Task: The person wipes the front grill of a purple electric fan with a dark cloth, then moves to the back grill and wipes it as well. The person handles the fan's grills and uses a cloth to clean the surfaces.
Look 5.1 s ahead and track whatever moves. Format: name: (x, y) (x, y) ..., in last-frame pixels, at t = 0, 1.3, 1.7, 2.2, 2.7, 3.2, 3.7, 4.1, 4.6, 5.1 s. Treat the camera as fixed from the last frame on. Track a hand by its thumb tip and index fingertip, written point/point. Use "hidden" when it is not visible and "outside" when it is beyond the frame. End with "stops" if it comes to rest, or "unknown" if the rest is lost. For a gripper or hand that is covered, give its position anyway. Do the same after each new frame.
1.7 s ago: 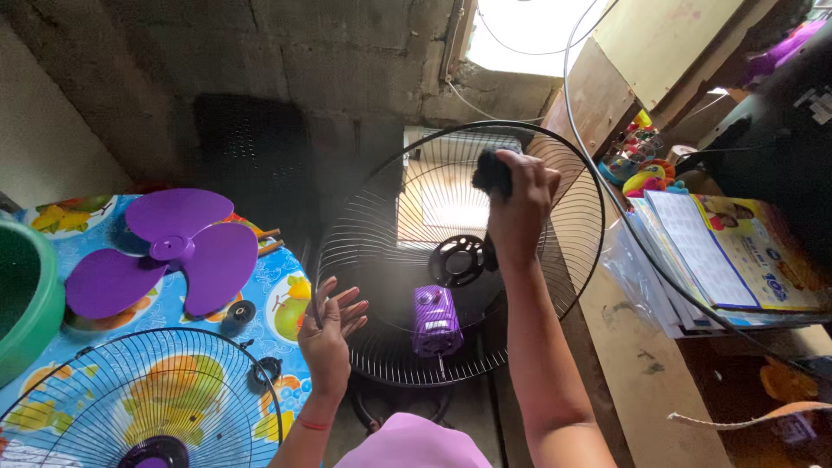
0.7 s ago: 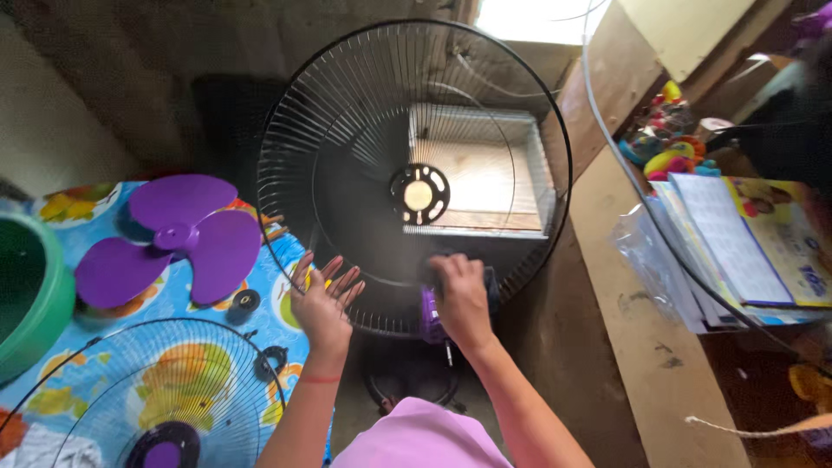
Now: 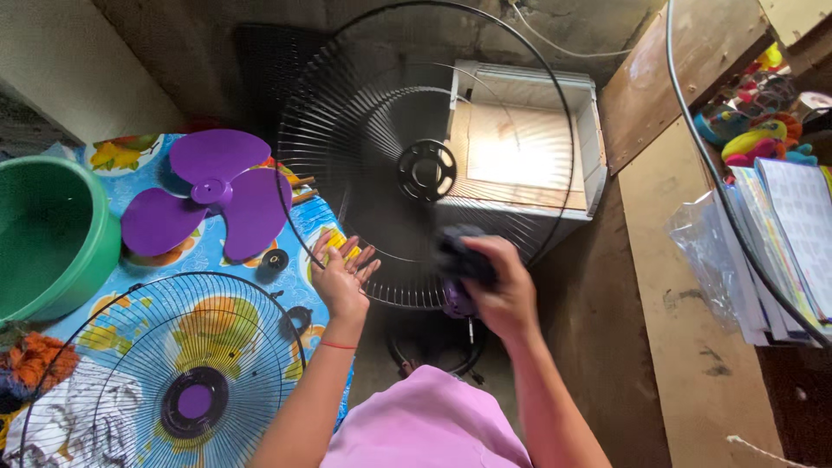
black wire rear fan grill: (425, 170) (191, 246) (161, 264) (182, 251) (203, 235) (213, 236) (235, 237) (230, 279) (318, 179) (411, 220)
dark gray cloth: (463, 260) (408, 248) (332, 297) (365, 269) (377, 214) (403, 249) (393, 130) (486, 156) (465, 183) (465, 183)
left hand: (329, 246)/(328, 233) (355, 234)/(363, 229) (339, 215)/(349, 212) (358, 195)/(369, 199) (358, 200)/(384, 173) (369, 207)/(387, 188) (370, 225)/(386, 216) (354, 255)/(368, 250) (318, 253)/(319, 247) (317, 300)/(317, 294)
right hand: (465, 282)/(470, 249) (433, 262)/(416, 216) (342, 331)/(319, 299) (365, 294)/(360, 258) (378, 248)/(373, 206) (412, 255)/(406, 229) (407, 147)/(403, 118) (495, 151)/(502, 132) (529, 260)/(471, 218) (516, 317)/(526, 283)

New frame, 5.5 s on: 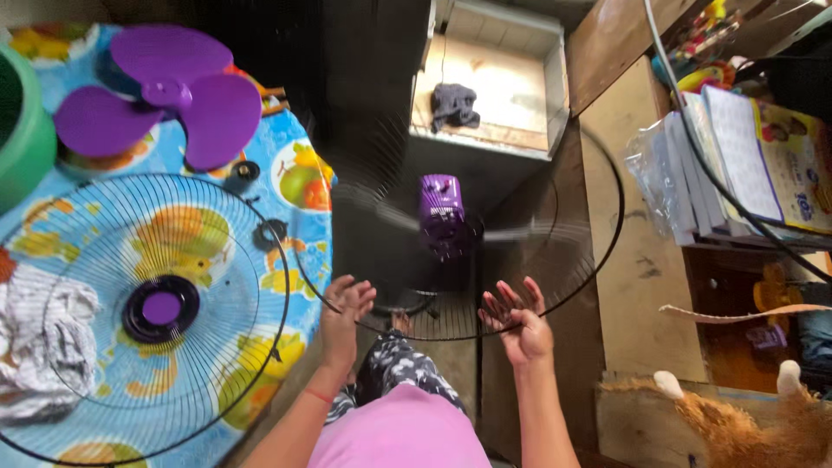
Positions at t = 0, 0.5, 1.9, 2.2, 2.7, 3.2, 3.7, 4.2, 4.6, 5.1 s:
black wire rear fan grill: (452, 231) (457, 339) (435, 267) (433, 259) stops
left hand: (352, 292)/(351, 281) (407, 442)/(401, 432) (353, 302)/(349, 290) (349, 294)/(345, 281) (349, 286)/(346, 273) stops
right hand: (513, 316)/(527, 281) (496, 389)/(502, 363) (475, 316)/(481, 295) (474, 305)/(480, 285) (472, 297)/(479, 278) (470, 299)/(477, 280) stops

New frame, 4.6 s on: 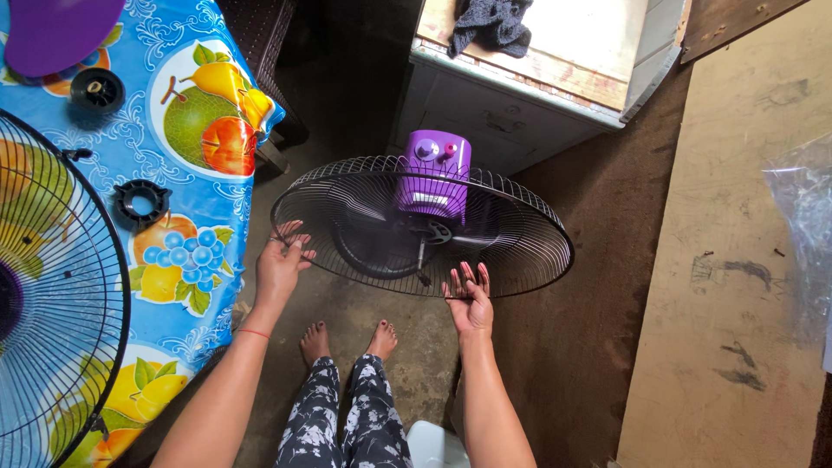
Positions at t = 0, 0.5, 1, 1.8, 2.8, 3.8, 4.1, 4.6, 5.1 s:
black wire rear fan grill: (425, 229) (427, 230) (424, 229) (421, 231) (427, 230) (435, 219) (437, 219) (443, 227) (444, 224)
left hand: (300, 244)/(299, 226) (301, 241)/(301, 224) (300, 241)/(299, 225) (298, 234)/(298, 224) (312, 233)/(284, 209) (392, 107)/(387, 83) (437, 168)/(451, 167) (450, 192)/(463, 186) (430, 121)/(434, 87)
right hand: (469, 284)/(481, 266) (470, 283)/(479, 266) (470, 278)/(477, 263) (467, 273)/(467, 260) (469, 281)/(485, 280) (463, 230)/(431, 229) (463, 226)/(431, 225) (456, 224)/(443, 217) (469, 227)/(436, 233)

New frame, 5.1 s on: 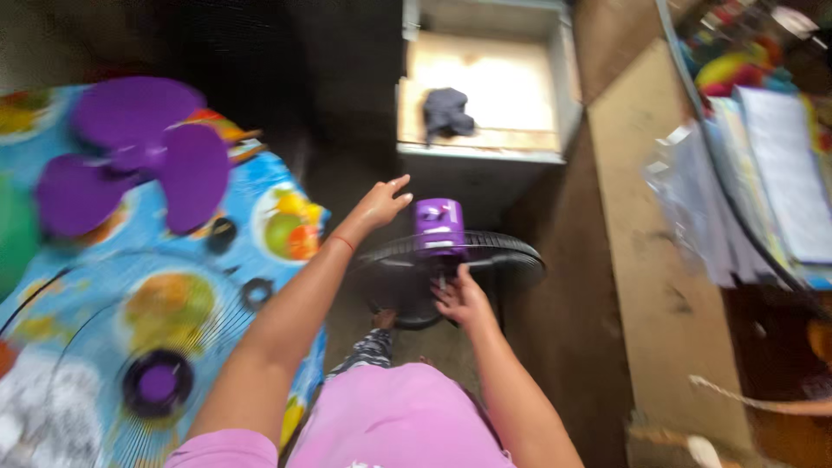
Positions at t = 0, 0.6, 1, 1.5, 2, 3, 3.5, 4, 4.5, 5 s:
black plastic locking ring: (256, 294) (256, 294) (254, 267) (348, 315) (445, 366) (443, 304) (446, 292) (444, 279) stops
left hand: (412, 195)/(409, 173) (296, 356)/(295, 338) (292, 279)/(280, 265) (343, 329)/(348, 295) (440, 372)/(460, 351) (393, 273)/(400, 235) (389, 270)/(401, 236) stops
right hand: (463, 260)/(440, 272) (472, 303)/(463, 306) (487, 329)/(479, 327) (492, 336)/(488, 324) (460, 356)/(447, 331) (456, 295)/(450, 300) (457, 280)/(451, 284) (453, 272)/(445, 276) (442, 274)/(460, 276) (444, 275)/(452, 274)

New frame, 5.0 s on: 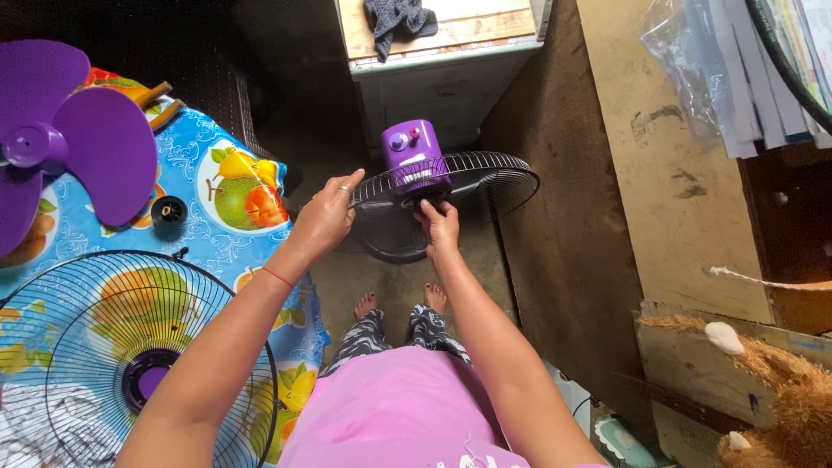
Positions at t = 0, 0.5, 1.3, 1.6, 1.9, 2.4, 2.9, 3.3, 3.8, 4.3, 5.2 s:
right hand: (423, 202)/(432, 200) (433, 197)/(429, 203) (438, 195)/(423, 209) (430, 197)/(427, 205) (437, 194)/(419, 210) (421, 196)/(425, 201) (431, 194)/(421, 206) (419, 198)/(433, 202) (413, 206)/(440, 200) (412, 209)/(443, 202) (427, 193)/(423, 207)

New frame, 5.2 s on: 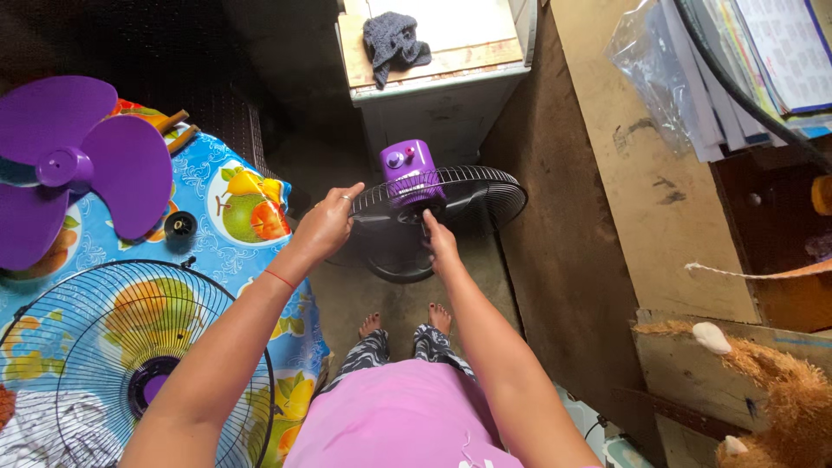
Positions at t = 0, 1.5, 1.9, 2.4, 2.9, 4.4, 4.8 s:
dark gray cloth: (393, 44) (393, 44) (393, 44) (375, 49) (357, 22) (435, 240) (437, 237)
left hand: (348, 219)/(359, 185) (240, 205)/(220, 178) (284, 217)/(270, 179) (288, 252)/(266, 229) (256, 190)/(232, 157) (423, 218)/(431, 214) (421, 219)/(427, 216)
right hand: (427, 210)/(425, 224) (478, 229)/(473, 246) (409, 109)/(415, 78) (363, 83)/(357, 36) outside (434, 213)/(450, 210) (439, 209)/(453, 207)

